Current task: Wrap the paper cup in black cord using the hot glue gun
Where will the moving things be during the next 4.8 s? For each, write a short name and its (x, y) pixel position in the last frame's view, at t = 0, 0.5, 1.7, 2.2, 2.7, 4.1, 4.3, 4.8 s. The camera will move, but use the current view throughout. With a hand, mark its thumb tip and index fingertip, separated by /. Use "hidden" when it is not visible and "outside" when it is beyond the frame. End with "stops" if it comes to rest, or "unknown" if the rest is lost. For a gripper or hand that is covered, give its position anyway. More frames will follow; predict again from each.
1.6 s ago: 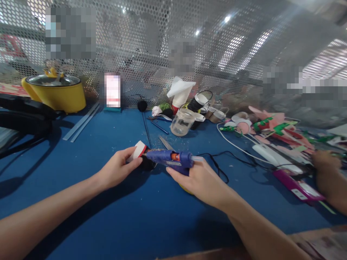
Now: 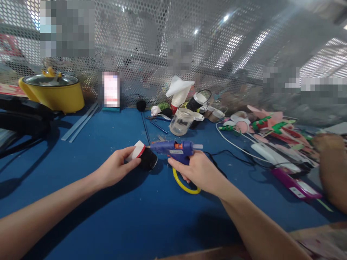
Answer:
paper cup wrapped in black cord: (145, 155) (144, 155) (144, 155) (144, 155) (143, 156) (145, 157) (149, 161) (150, 165)
blue hot glue gun: (175, 149) (174, 153) (174, 145) (187, 125) (192, 113) (197, 113) stops
black cord: (146, 130) (146, 130) (146, 130) (146, 130) (146, 130) (153, 130) (153, 129) (149, 130)
left hand: (143, 159)/(146, 155) (143, 158)/(146, 157) (143, 158)/(145, 154) (141, 158)/(144, 157) (140, 157)/(142, 159) (144, 159)/(145, 156) (146, 163)/(147, 164) (147, 168)/(150, 166)
right hand: (171, 159)/(185, 173) (171, 162)/(176, 171) (169, 156)/(175, 162) (183, 130)/(184, 136) (193, 106)/(189, 116) (162, 151)/(165, 154) (165, 148)/(166, 152) (163, 148)/(166, 153)

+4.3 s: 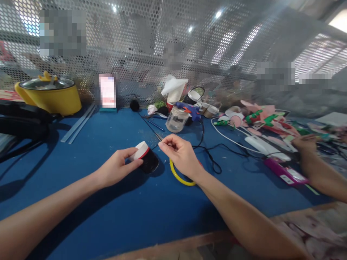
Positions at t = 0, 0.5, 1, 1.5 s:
black cord: (149, 127) (145, 128) (145, 129) (143, 132)
left hand: (144, 159)/(145, 160) (145, 163)/(148, 162) (145, 165)/(147, 164) (146, 166)/(148, 165)
right hand: (161, 144)/(162, 148) (160, 144)/(162, 149) (157, 147)/(159, 151) (156, 149)/(158, 154)

